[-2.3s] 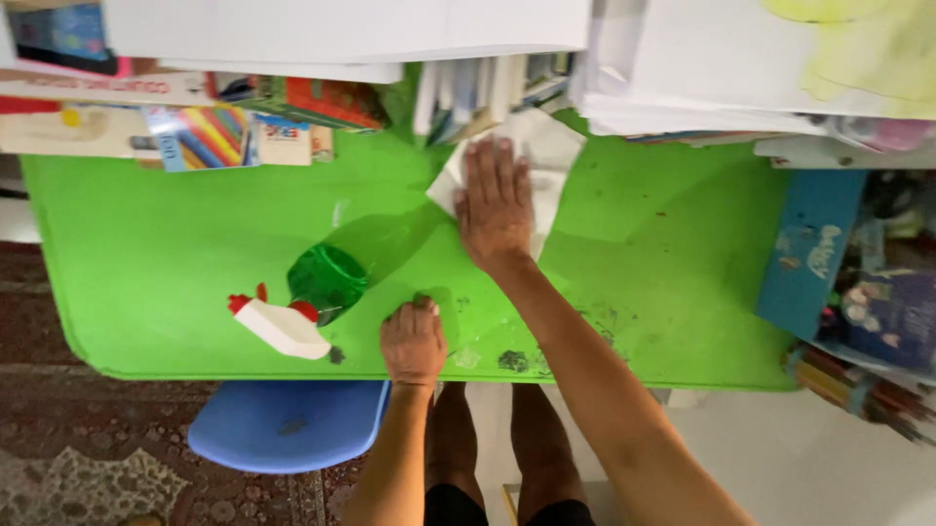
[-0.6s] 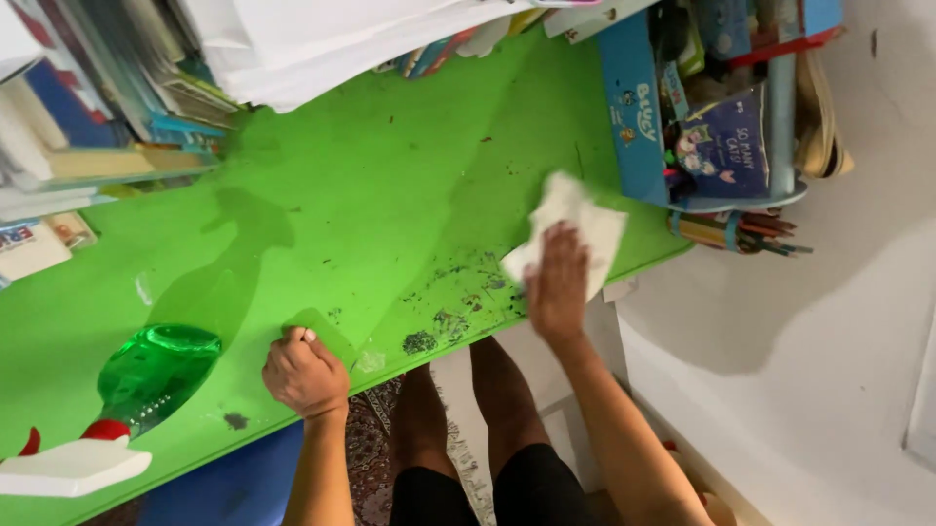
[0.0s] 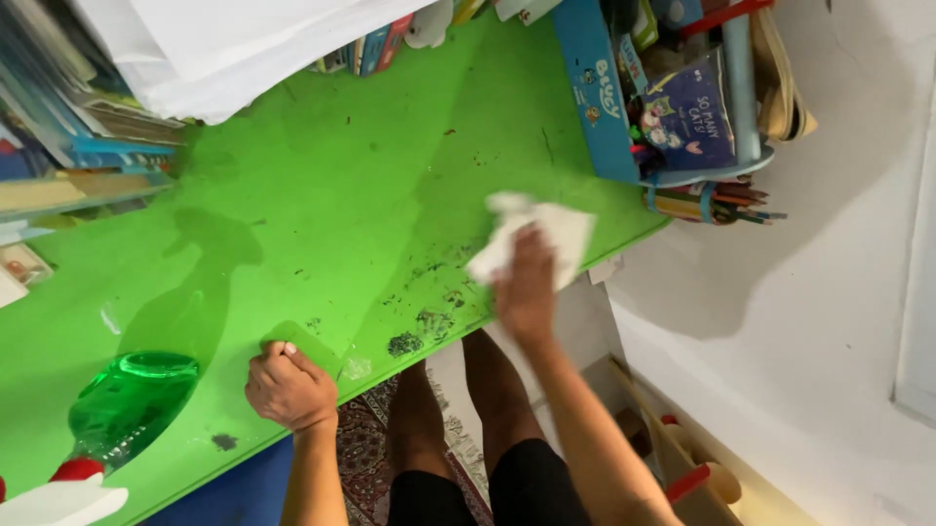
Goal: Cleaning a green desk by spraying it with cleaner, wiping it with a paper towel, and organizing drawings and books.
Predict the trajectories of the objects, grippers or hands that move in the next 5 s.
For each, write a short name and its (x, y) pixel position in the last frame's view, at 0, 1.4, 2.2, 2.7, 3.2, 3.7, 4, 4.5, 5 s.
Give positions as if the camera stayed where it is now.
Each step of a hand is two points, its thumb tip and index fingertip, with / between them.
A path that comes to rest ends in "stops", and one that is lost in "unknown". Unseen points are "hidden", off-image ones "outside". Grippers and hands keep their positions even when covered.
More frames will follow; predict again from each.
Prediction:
white paper towel: (535, 240) (593, 237) (655, 257) (441, 234) (460, 196) stops
left hand: (289, 343)/(282, 345) (286, 348)/(282, 346) (296, 353)/(286, 348) (299, 350)/(287, 348) (280, 362)/(271, 362) (289, 295)/(301, 292) (317, 279)/(303, 274) (299, 281)/(297, 285) (182, 331)/(171, 330)
right hand: (504, 271)/(526, 232) (570, 271)/(586, 248) (659, 305)/(641, 306) (427, 279)/(434, 243) (435, 229)/(445, 189) stops

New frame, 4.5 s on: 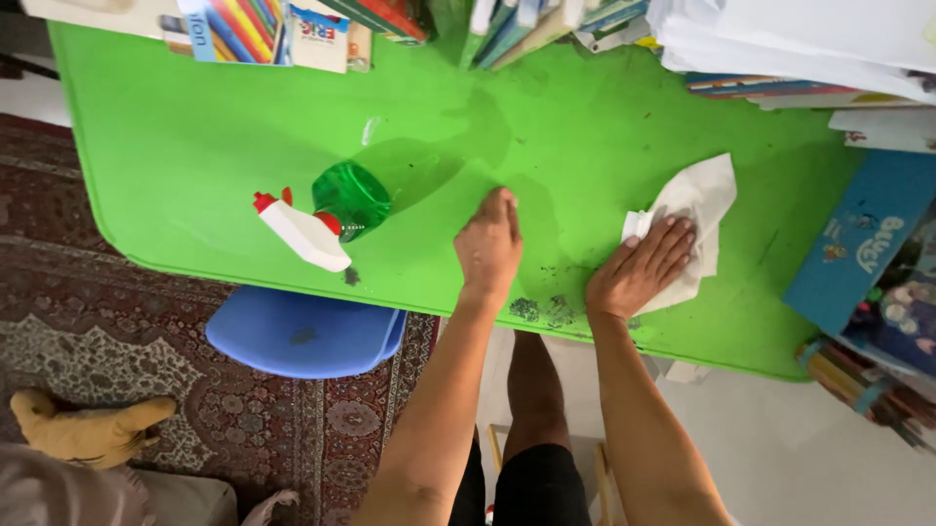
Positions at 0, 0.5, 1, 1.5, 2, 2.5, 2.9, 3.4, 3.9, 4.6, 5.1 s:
white paper towel: (683, 226) (683, 227) (688, 230) (690, 229) (690, 231) (688, 233) (689, 233) (690, 234) (742, 185) (678, 180) (776, 313)
left hand: (512, 201)/(509, 203) (410, 172)/(405, 166) (417, 173)/(411, 166) (419, 170)/(415, 169) (425, 173)/(410, 170) (421, 171)/(416, 172) (417, 173)/(413, 171) (428, 163)/(424, 163) (484, 412)/(487, 398) unknown
right hand: (635, 237)/(673, 216) (639, 238)/(677, 217) (639, 239)/(678, 218) (642, 238)/(680, 217) (641, 239)/(680, 216) (643, 239)/(682, 218) (642, 239)/(681, 218) (642, 240)/(683, 218) (683, 174)/(735, 150) (621, 210)/(650, 163) (910, 382)/(746, 309)

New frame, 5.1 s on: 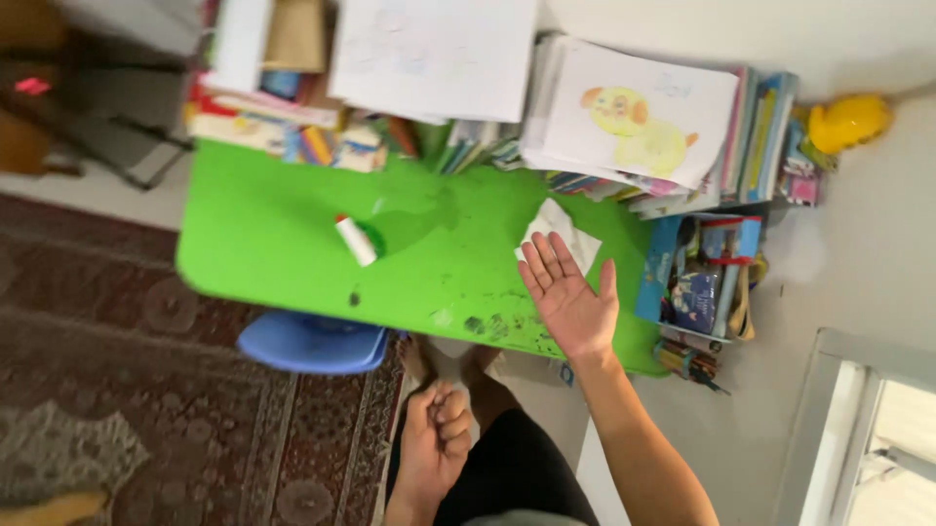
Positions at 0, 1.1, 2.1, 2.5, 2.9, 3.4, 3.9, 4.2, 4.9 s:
left hand: (433, 393)/(435, 405) outside outside outside unknown
right hand: (607, 259)/(548, 237) outside outside outside unknown

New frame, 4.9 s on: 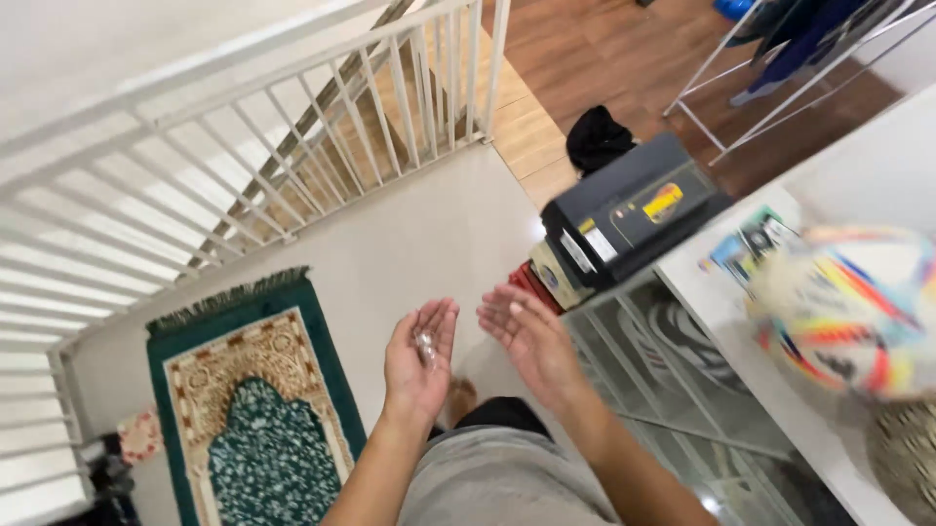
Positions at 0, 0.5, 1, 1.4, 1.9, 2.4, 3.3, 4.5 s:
small whitish scraps of debris: (426, 346) (452, 61) outside outside outside outside hidden hidden
left hand: (413, 316)/(434, 310) (449, 37)/(466, 37) outside outside outside outside outside outside
right hand: (516, 310)/(498, 294) (525, 47)/(517, 40) outside outside outside outside outside outside

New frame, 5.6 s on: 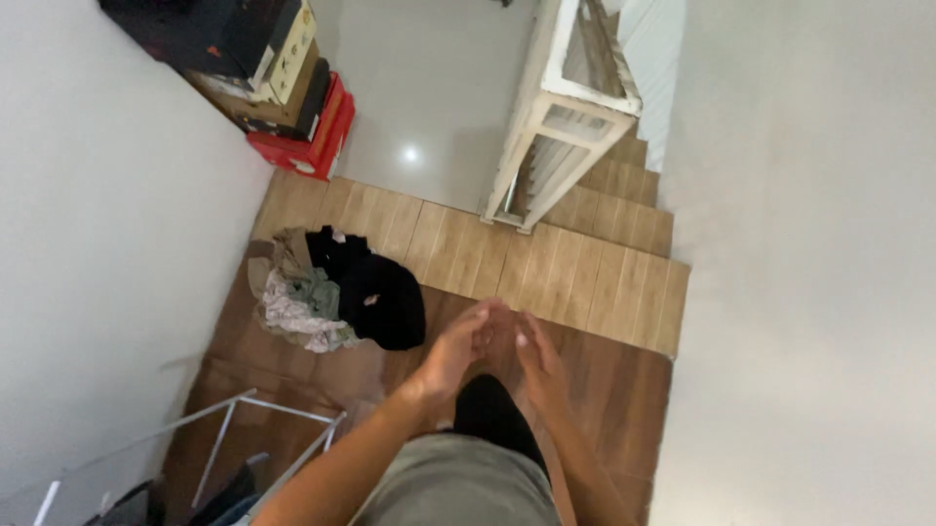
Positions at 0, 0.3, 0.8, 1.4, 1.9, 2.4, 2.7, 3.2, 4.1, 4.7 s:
left hand: (478, 318)/(500, 308) (439, 121)/(453, 109) outside outside outside outside outside outside outside outside
right hand: (521, 345)/(526, 319) (472, 130)/(467, 113) outside outside outside outside outside outside outside outside

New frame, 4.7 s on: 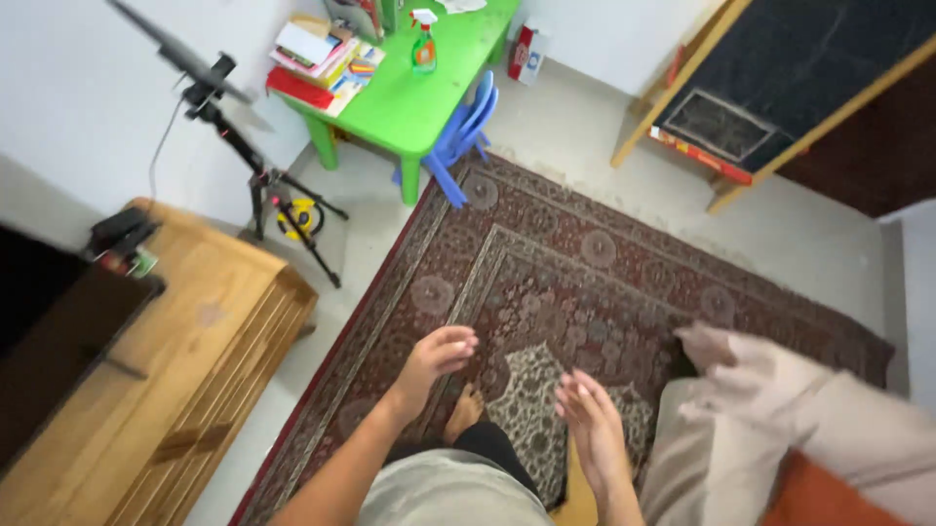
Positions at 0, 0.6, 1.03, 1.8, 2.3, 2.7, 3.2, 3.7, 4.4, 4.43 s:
white paper towel: (461, 4) (461, 4) (461, 4) (461, 4) (461, 4) (461, 4) (452, 11) (482, 18) (483, 10) (483, 9)
green spray bottle with white and red nozzle: (424, 47) (424, 47) (424, 47) (427, 47) outside outside outside outside outside outside
left hand: (461, 340)/(474, 328) (477, 82)/(478, 89) (464, 14)/(458, 26) (425, 31)/(419, 48) outside outside (455, 14)/(451, 23) (480, 14)/(477, 21) (482, 5)/(478, 12) (482, 4)/(478, 10)
right hand: (587, 382)/(578, 367) (601, 110)/(592, 113) (630, 47)/(623, 54) outside outside outside outside outside outside outside

